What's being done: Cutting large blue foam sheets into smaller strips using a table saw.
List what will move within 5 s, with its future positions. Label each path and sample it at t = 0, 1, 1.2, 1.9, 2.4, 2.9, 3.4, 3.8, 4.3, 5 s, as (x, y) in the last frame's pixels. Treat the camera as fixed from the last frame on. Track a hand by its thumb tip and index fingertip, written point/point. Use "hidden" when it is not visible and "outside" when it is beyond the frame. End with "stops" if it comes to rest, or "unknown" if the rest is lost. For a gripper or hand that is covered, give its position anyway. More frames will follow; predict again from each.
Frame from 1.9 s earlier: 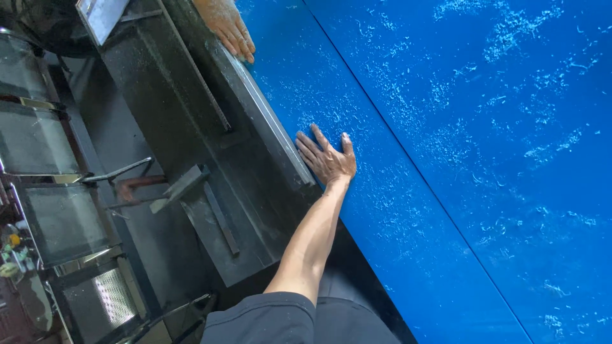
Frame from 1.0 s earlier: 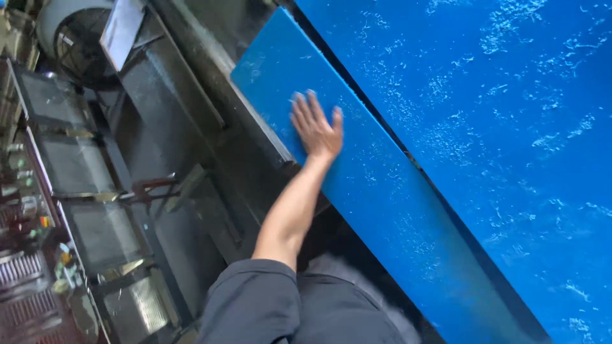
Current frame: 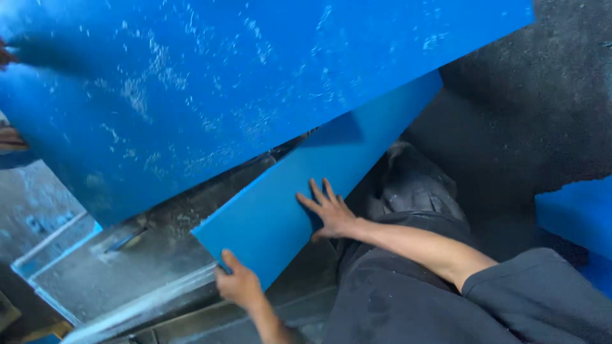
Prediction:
blue foam strip: (320, 172) (444, 58) (470, 25) outside outside outside outside outside outside outside
left hand: (226, 247)/(223, 257) (512, 28)/outside (515, 37)/(463, 20) outside outside outside outside outside (482, 133)/(463, 128) (364, 226)/(357, 225)
right hand: (316, 240)/(301, 190) (528, 90)/(533, 73) outside outside unknown

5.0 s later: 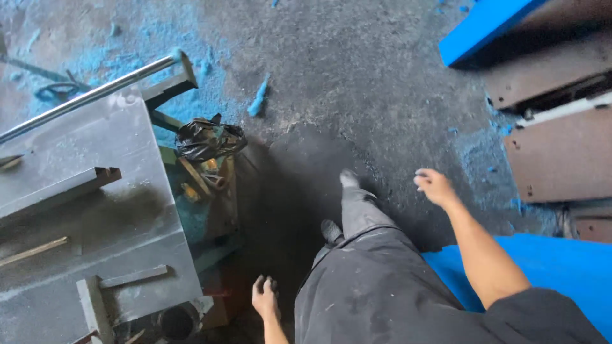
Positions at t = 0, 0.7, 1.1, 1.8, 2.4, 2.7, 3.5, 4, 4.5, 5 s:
left hand: (267, 279)/(264, 275) (231, 258)/(237, 253) (164, 245)/(166, 247) (30, 173)/(25, 195) stops
right hand: (417, 179)/(418, 171) (307, 88)/(308, 84) (194, 102)/(195, 102) (84, 100)/(71, 94) (88, 100)/(75, 95) stops

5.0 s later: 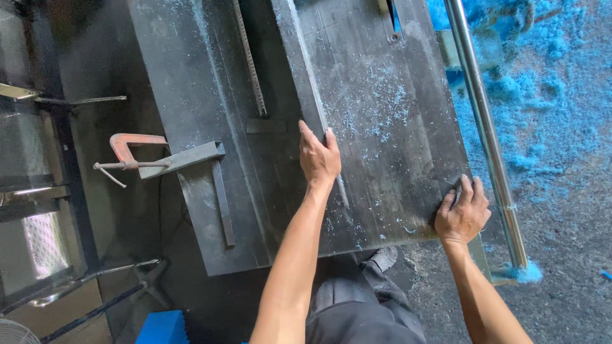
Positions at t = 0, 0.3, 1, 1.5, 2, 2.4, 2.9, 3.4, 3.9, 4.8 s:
right hand: (451, 193)/(465, 177) (454, 193)/(469, 177) (454, 191)/(471, 175) (454, 191)/(476, 178) (464, 195)/(488, 187) (466, 197)/(488, 188) (469, 199)/(490, 188) (468, 197)/(486, 186) (467, 195)/(486, 186) (354, 109)/(360, 86)

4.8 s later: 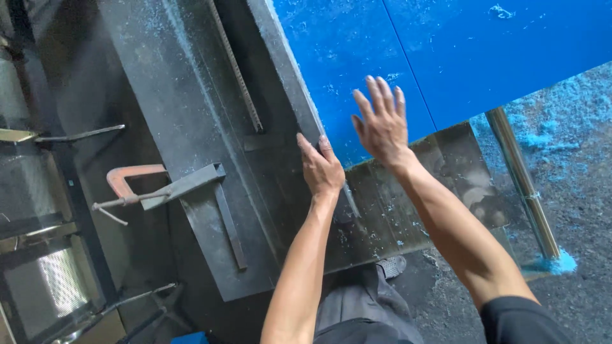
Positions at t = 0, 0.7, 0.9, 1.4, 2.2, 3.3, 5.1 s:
blue foam strip: (354, 72) (353, 78) (355, 98) (352, 133) (372, 153) (352, 165) (325, 150)
short dark metal bar: (230, 226) (230, 226) (230, 226) (230, 226) (226, 221) (107, 9) (107, 9)
left hand: (324, 137)/(300, 133) (324, 136)/(299, 130) (318, 136)/(294, 132) (314, 138)/(291, 131) (233, 225)/(220, 230) (310, 93)/(302, 77) (322, 114)/(288, 67)
right hand: (354, 115)/(357, 90) (350, 139)/(356, 110) (351, 149)/(356, 120) (354, 167)/(361, 142) (385, 221)/(390, 196) (384, 282)/(387, 260) unknown

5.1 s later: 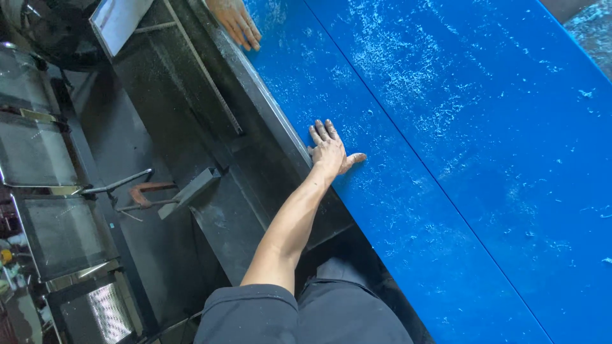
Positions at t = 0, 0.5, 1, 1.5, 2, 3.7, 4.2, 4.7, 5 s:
blue foam strip: (382, 196) (383, 190) (370, 196) (408, 195) outside outside outside outside outside
left hand: (367, 157)/(326, 119) (373, 174)/(334, 133) (323, 136)/(298, 89) (421, 144)/(395, 73) outside/(580, 337) outside outside outside outside

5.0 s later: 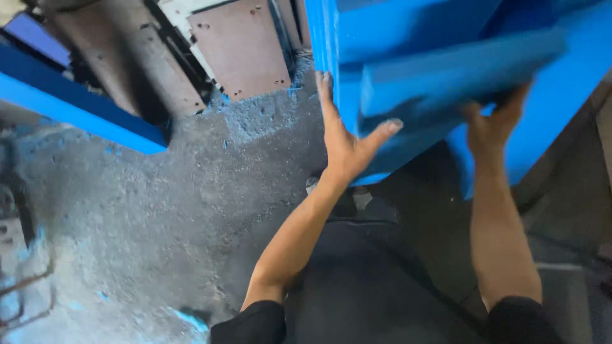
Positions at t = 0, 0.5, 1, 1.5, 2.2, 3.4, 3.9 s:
blue foam strip: (445, 100) (415, 61) (386, 125) (386, 125) hidden hidden hidden
left hand: (398, 127)/(325, 78) (364, 107)/(329, 81) outside outside outside outside outside
right hand: (466, 104)/(515, 67) (440, 81)/(475, 55) (424, 223)/(429, 222) (251, 254)/(250, 242) (130, 331)/(130, 324) outside outside

